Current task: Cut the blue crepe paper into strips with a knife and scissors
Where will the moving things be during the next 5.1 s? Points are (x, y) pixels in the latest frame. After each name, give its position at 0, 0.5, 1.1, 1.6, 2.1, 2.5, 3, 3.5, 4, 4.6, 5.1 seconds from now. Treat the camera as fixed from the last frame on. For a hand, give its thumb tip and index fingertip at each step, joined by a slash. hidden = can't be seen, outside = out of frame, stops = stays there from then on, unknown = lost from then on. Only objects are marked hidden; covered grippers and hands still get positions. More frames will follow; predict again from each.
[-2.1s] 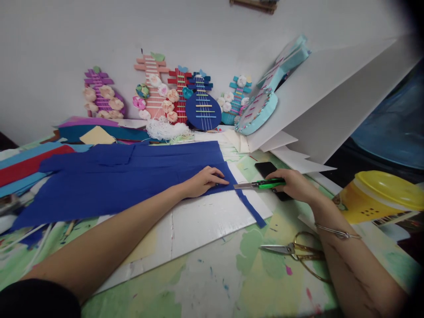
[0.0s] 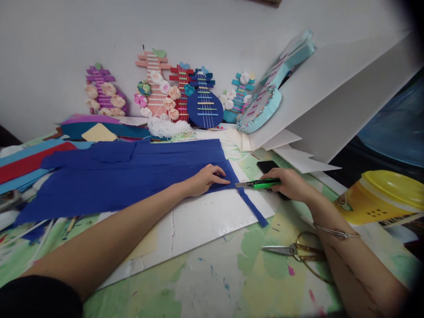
green utility knife: (261, 184) (266, 186) (261, 185) (264, 186) (263, 186) (264, 185) (259, 185) (258, 184) (254, 185) stops
right hand: (273, 187)/(259, 183) (281, 190)/(266, 184) (274, 190)/(259, 184) (277, 192)/(263, 186) (276, 191)/(263, 184) (276, 190)/(263, 183) (272, 190)/(258, 184) (270, 188)/(256, 182) (265, 187)/(252, 184) (269, 189)/(255, 186) (264, 191)/(250, 185)

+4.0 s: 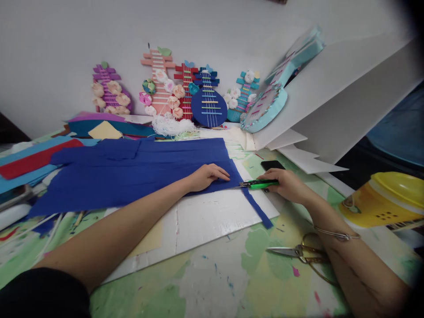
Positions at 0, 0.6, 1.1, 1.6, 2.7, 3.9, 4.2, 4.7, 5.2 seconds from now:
green utility knife: (258, 185) (260, 186) (257, 187) (257, 187) (253, 189) stops
right hand: (269, 187)/(256, 184) (274, 189)/(259, 186) (268, 191)/(254, 185) (270, 192)/(256, 186) (267, 192)/(252, 185) (266, 196)/(252, 190) (270, 196)/(258, 192) (265, 197)/(253, 191) (266, 198)/(254, 193)

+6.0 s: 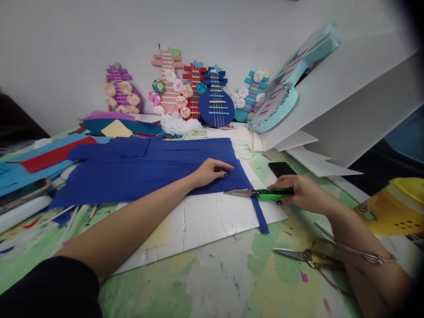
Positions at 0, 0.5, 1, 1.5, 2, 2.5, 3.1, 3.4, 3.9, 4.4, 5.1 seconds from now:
green utility knife: (263, 193) (263, 195) (264, 195) (266, 188) (256, 187) (255, 184) (248, 191) stops
small blue crepe paper piece: hidden (215, 178) (170, 175) (127, 208) (136, 208) stops
small blue crepe paper rectangle: hidden hidden (198, 162) (203, 176) (203, 175) (204, 174) (203, 173) (204, 176) (205, 178) stops
left hand: (225, 175)/(233, 170) (230, 160)/(228, 158) (183, 164)/(187, 156) (145, 183)/(146, 176) (206, 170)/(202, 166) (203, 162)/(201, 160) (204, 161)/(201, 160) (202, 165)/(202, 164) (212, 180)/(219, 187) (211, 178)/(220, 172) (202, 169)/(209, 162)
right hand: (282, 200)/(267, 196) (284, 202)/(268, 198) (287, 201)/(269, 197) (282, 196)/(269, 189) (274, 193)/(259, 186) (273, 191)/(260, 183) (259, 195)/(246, 190) (259, 196)/(245, 190) (259, 195)/(245, 190) (260, 194)/(245, 187) (259, 190)/(243, 184)

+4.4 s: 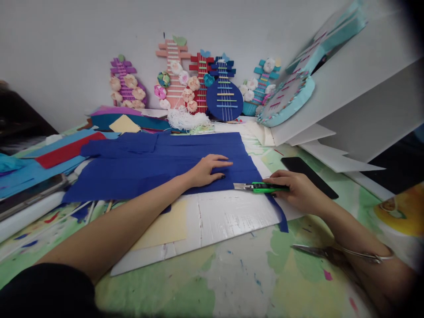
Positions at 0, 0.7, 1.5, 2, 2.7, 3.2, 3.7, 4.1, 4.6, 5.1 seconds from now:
left hand: (223, 174)/(233, 167) (213, 165)/(220, 157) (211, 161)/(216, 160) (211, 159)/(217, 162) (228, 174)/(221, 163) (227, 177)/(229, 163) (229, 178)/(232, 163) stops
right hand: (275, 190)/(260, 183) (275, 186)/(257, 179) (275, 186)/(257, 179) (276, 186)/(258, 178) (275, 187)/(257, 179) (278, 190)/(256, 183) (280, 192)/(257, 185) stops

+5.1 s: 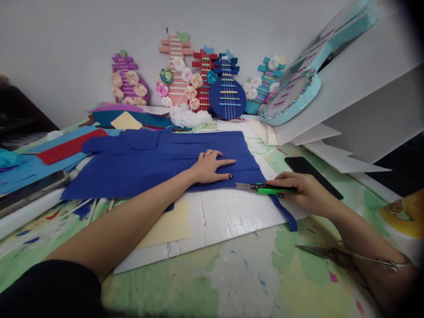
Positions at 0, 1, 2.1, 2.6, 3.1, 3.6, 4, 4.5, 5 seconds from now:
right hand: (286, 193)/(263, 183) (288, 194)/(267, 185) (286, 194)/(264, 186) (285, 192)/(265, 183) (278, 193)/(257, 184) (285, 196)/(262, 187) (285, 195)/(263, 186) (278, 195)/(256, 186) (284, 196)/(261, 188)

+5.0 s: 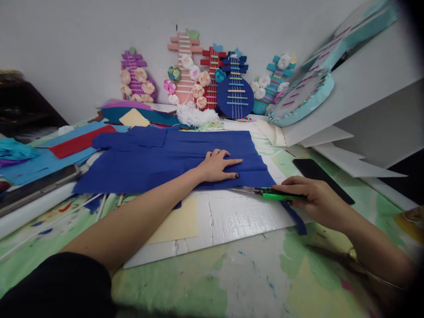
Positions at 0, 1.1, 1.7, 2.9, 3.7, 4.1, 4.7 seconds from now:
green utility knife: (272, 193) (262, 194) (264, 194) (260, 195) (274, 184) (287, 170) (270, 170)
left hand: (239, 175)/(242, 161) (239, 175)/(242, 161) (238, 175)/(242, 160) (238, 174)/(242, 161) (238, 173)/(241, 160) (232, 164)/(234, 154) (226, 157)/(225, 153)
right hand: (293, 199)/(269, 189) (284, 199)/(260, 188) (286, 200)/(262, 190) (283, 200)/(260, 191) (295, 193)/(277, 180) (284, 181)/(285, 185) (275, 185)/(275, 186)

